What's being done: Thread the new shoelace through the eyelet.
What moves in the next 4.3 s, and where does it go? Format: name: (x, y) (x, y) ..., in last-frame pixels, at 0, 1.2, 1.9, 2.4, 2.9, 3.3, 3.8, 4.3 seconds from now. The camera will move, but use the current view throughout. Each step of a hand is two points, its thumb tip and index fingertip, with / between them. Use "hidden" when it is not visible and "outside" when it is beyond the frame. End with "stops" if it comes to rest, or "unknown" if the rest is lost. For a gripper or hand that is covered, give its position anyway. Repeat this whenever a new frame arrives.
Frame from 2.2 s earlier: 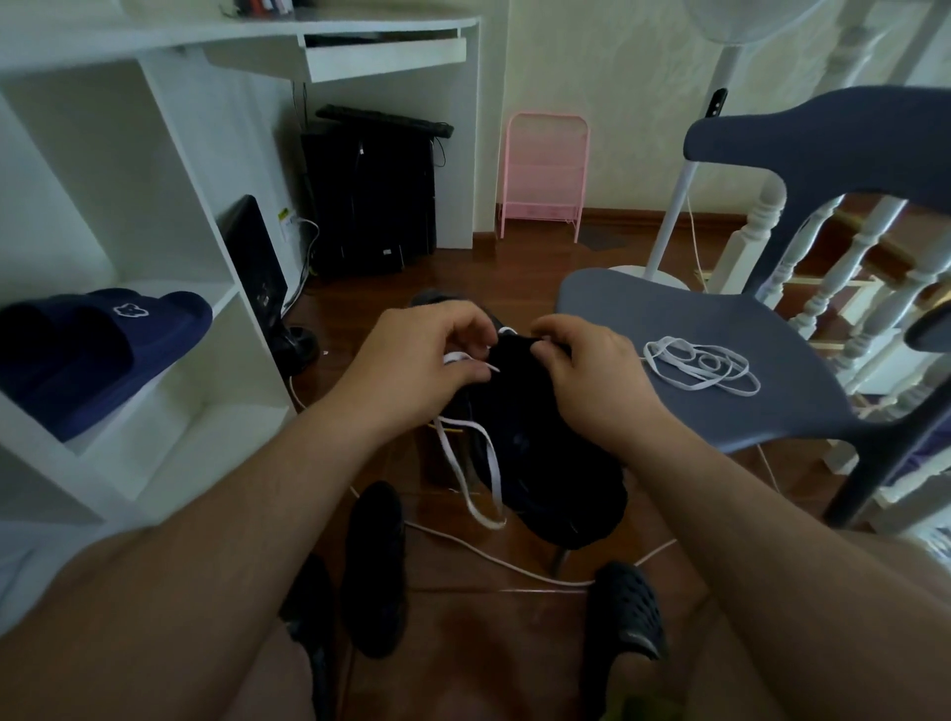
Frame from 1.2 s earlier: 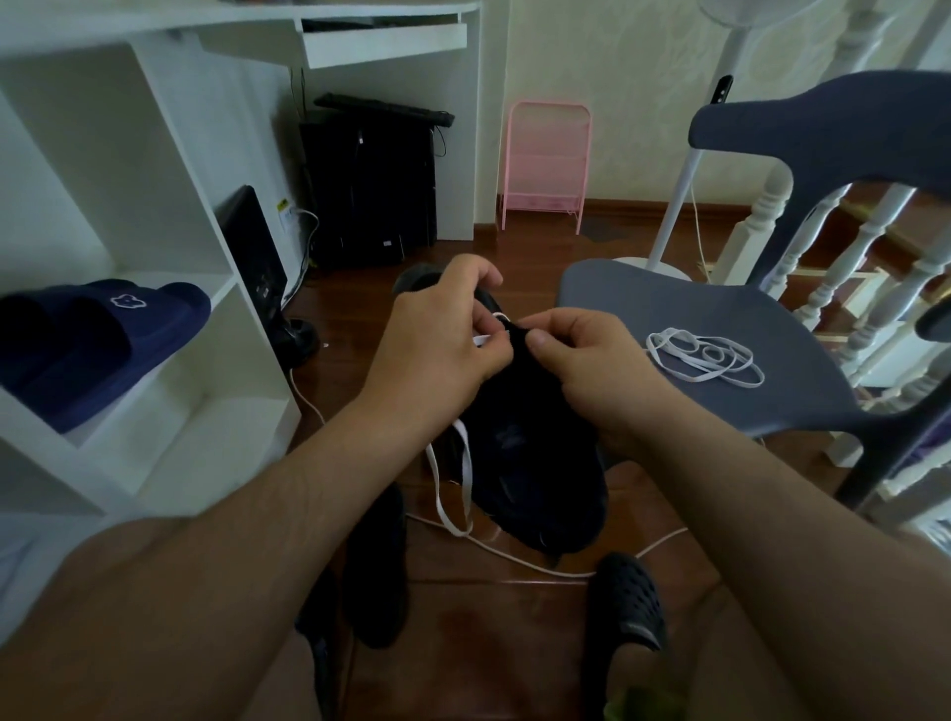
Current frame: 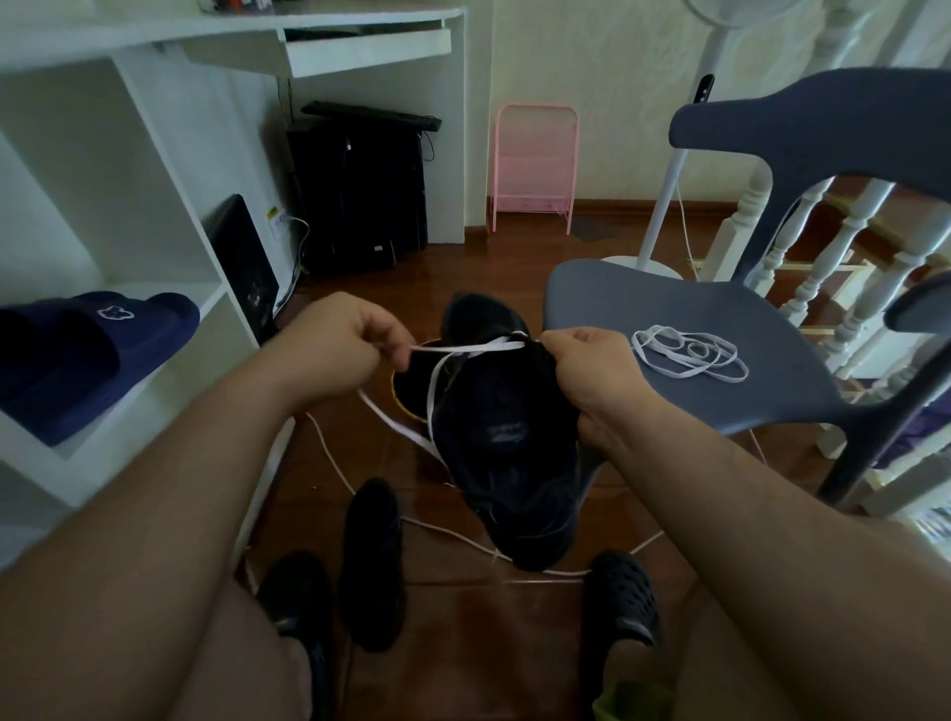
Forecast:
black sneaker: (502, 431) (439, 381) (390, 392) (388, 414) (423, 438) (448, 447) (484, 441) (497, 444)
white shoelace: (446, 360) (488, 361) (459, 344) (470, 384) (536, 413) (554, 452) (565, 458) (469, 360)
left hand: (362, 365)/(404, 372) (402, 334)/(401, 359) (358, 344)/(351, 357) (369, 334)/(369, 363) (419, 361)/(441, 361) (430, 376)/(454, 365) (457, 373)/(463, 369) (468, 392)/(470, 370)
right hand: (541, 356)/(553, 357) (516, 334)/(522, 355) (668, 239)/(656, 263) (625, 259)/(601, 263) (493, 304)/(497, 325) (497, 344)/(477, 347) (479, 354)/(488, 369) (474, 358)/(480, 359)

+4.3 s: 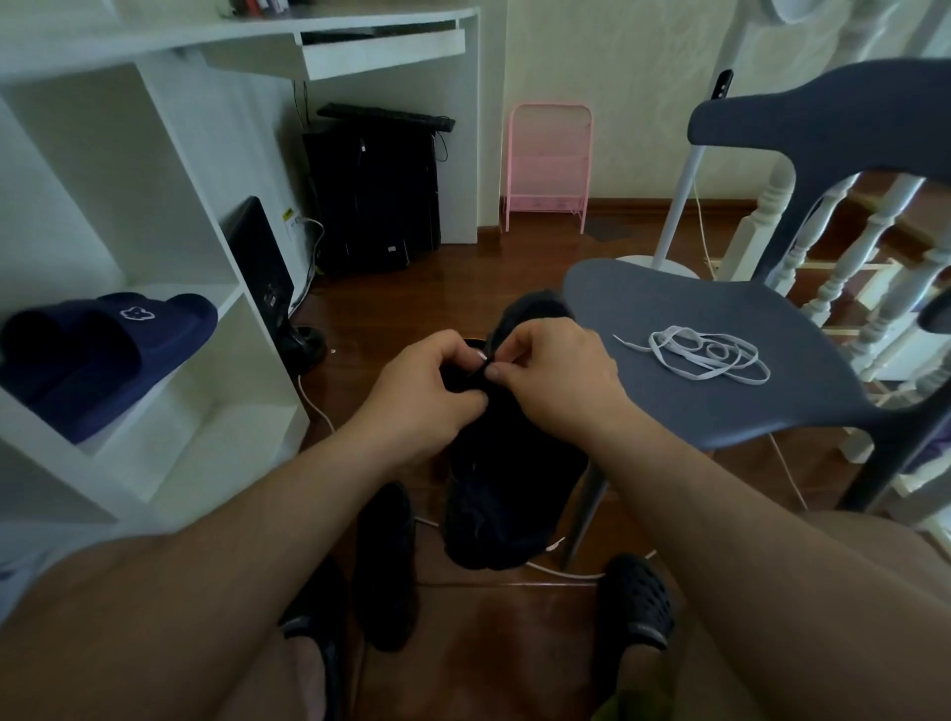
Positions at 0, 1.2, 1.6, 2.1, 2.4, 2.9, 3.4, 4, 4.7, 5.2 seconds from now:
black sneaker: (513, 446) (540, 346) (514, 357) (513, 412) (509, 428) (506, 431) (502, 427) (497, 419) (468, 405) (460, 388)
white shoelace: (484, 361) (480, 318) (494, 296) (440, 357) (435, 399) (480, 362) (490, 358) (480, 347) (512, 342) (472, 369)
left hand: (483, 393)/(486, 371) (219, 306)/(221, 288) (454, 323)/(456, 355) (387, 297)/(409, 304) (460, 306)/(471, 292) (502, 354)/(511, 343) (495, 350)/(498, 349) (495, 360)/(453, 345) (431, 376)/(420, 400) (416, 361)/(406, 387)
right hand: (490, 359)/(496, 360) (599, 297)/(600, 322) (565, 304)/(562, 321) (554, 330)/(536, 359) (537, 348)/(508, 365) (532, 344)/(500, 366) (523, 339)/(514, 376) (534, 352)/(516, 354) (559, 283)/(541, 297) (509, 375)/(512, 384)

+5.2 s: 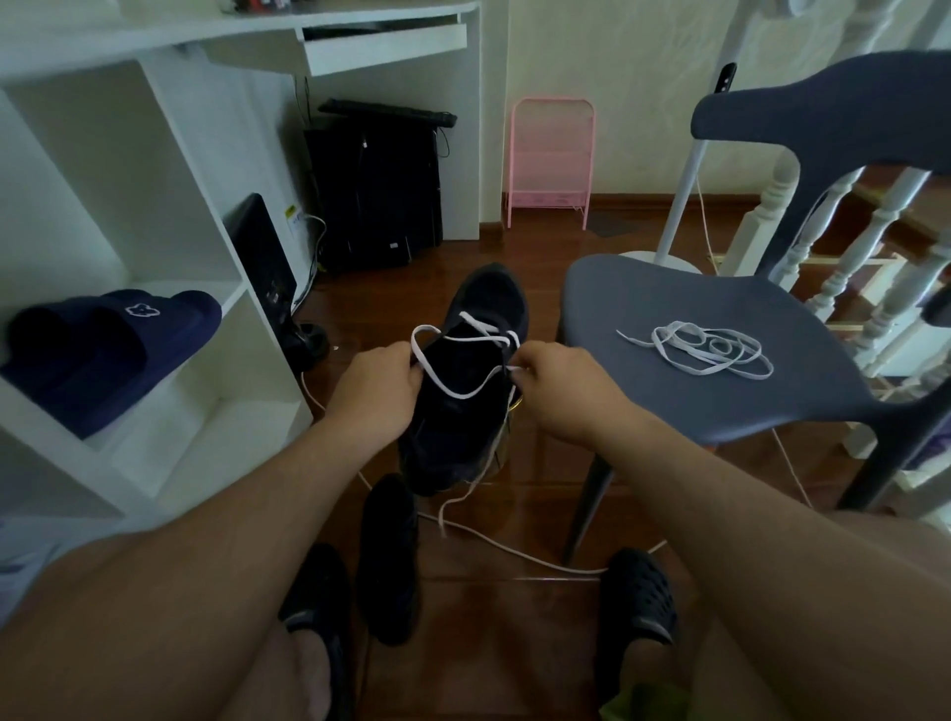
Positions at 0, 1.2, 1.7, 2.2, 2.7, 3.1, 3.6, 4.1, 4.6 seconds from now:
black sneaker: (464, 384) (479, 443) (497, 397) (503, 371) (510, 381) (509, 388) (502, 417) (518, 432) (505, 434)
white shoelace: (475, 364) (525, 508) (509, 340) (507, 315) (511, 313) (517, 304) (507, 331) (521, 347) (569, 398)
left hand: (420, 357)/(409, 382) (463, 404)/(489, 384) (452, 371)/(464, 350) (446, 352)/(452, 325) (477, 354)/(469, 343) (468, 356)/(475, 327) (455, 352)/(480, 354) (468, 373)/(490, 367) (464, 374)/(500, 357)
right hand: (513, 370)/(515, 379) (478, 403)/(471, 403) (523, 361)/(507, 334) (520, 348)/(515, 319) (507, 355)/(516, 328) (504, 345)/(506, 348) (516, 353)/(514, 355) (529, 365)/(527, 366) (540, 365)/(530, 366)

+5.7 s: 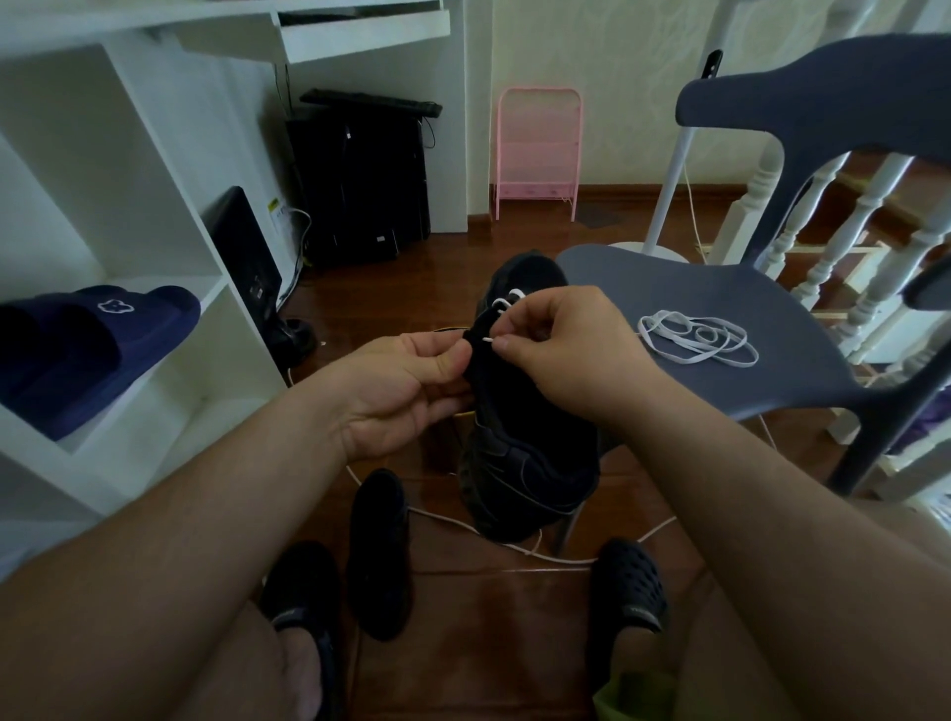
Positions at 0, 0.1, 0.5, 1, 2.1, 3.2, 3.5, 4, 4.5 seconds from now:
black sneaker: (523, 409) (524, 409) (521, 426) (478, 340) (495, 305) (490, 375) (490, 404) (482, 358) (494, 343)
white shoelace: (502, 309) (503, 312) (528, 550) (488, 290) (490, 268) (443, 335) (431, 363) (453, 301) (467, 293)
left hand: (469, 352)/(494, 340) (473, 358)/(493, 340) (490, 388)/(495, 346) (446, 324)/(442, 289) (433, 310)/(438, 322) (366, 277)/(378, 247) (409, 293)/(415, 292) (454, 330)/(428, 352) (394, 333)/(421, 343)
right hand: (493, 333)/(490, 336) (489, 340)/(490, 344) (479, 349)/(497, 328) (537, 329)/(560, 375) (556, 285)/(567, 324) (538, 314)/(537, 353) (516, 329)/(513, 345) (541, 295)/(536, 315) (567, 279)/(561, 297)

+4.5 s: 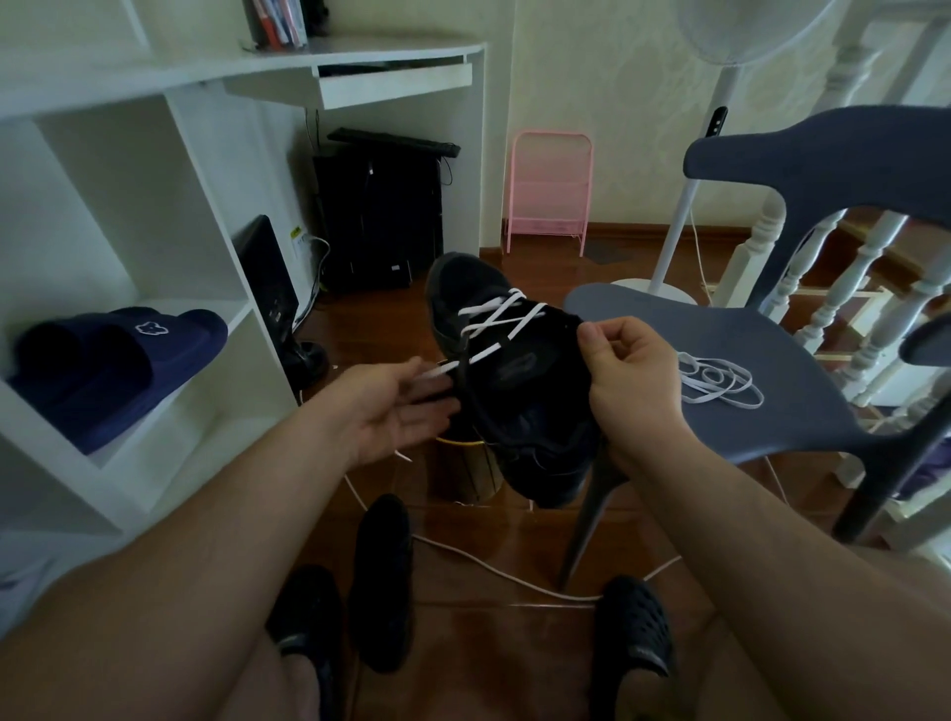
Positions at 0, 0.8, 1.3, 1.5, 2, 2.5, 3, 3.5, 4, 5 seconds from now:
black sneaker: (513, 379) (514, 437) (508, 455) (508, 456) (499, 463) (511, 402) (490, 382) (475, 336) (421, 369) (414, 477)
white shoelace: (487, 330) (471, 385) (508, 385) (441, 533) (497, 383) (485, 340) (487, 326) (479, 348) (450, 348) (475, 464)
left hand: (417, 365)/(442, 375) (456, 332)/(492, 332) (510, 381)/(511, 376) (515, 391)/(512, 395) (512, 393)/(493, 381) (477, 362)/(447, 419) (445, 378)/(447, 349) (387, 340)/(411, 308) (351, 349)/(380, 330) (407, 433)/(446, 348)
right hand: (583, 322)/(577, 338) (550, 358)/(552, 378) (519, 365)/(519, 382) (516, 370)/(522, 386) (503, 384)/(497, 379) (561, 331)/(555, 345) (539, 353)/(526, 347) (540, 383)/(524, 397) (609, 308)/(586, 300) (551, 484)/(558, 502)

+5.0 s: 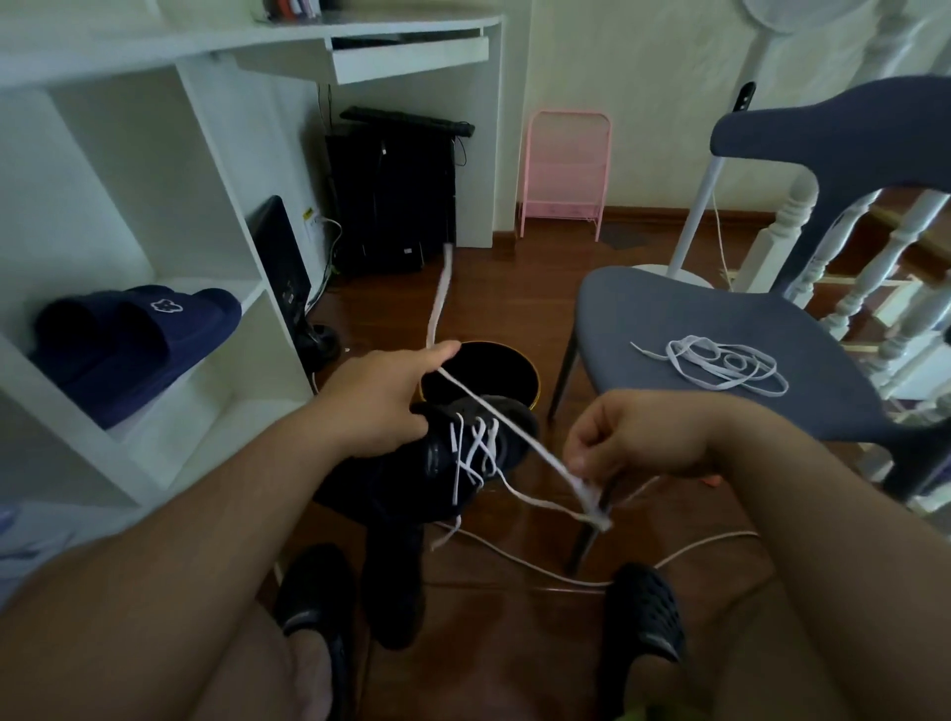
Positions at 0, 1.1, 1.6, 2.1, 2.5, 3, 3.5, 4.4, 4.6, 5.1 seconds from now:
black sneaker: (428, 458) (458, 427) (454, 393) (520, 363) (538, 362) (549, 375) (508, 394) (531, 403) (566, 393) (522, 424)
white shoelace: (490, 446) (505, 428) (498, 384) (527, 361) (536, 367) (564, 391) (513, 337) (486, 371) (469, 385) (519, 358)
left hand: (421, 414)/(462, 328) (419, 381)/(462, 349) (419, 337)/(446, 327) (463, 350)/(489, 314) (472, 366)/(499, 331) (526, 415)/(540, 371) (502, 343)/(512, 354) (450, 379)/(439, 402) (352, 430)/(329, 434) (520, 353)/(514, 350)
right hand: (568, 468)/(576, 486) (639, 287)/(612, 284) (540, 335)/(528, 355) (551, 319)/(538, 316) (552, 323)/(546, 314) (549, 336)/(548, 337) (511, 364)/(505, 347) (532, 356)/(535, 330) (554, 354)/(581, 317) (514, 367)/(526, 337)

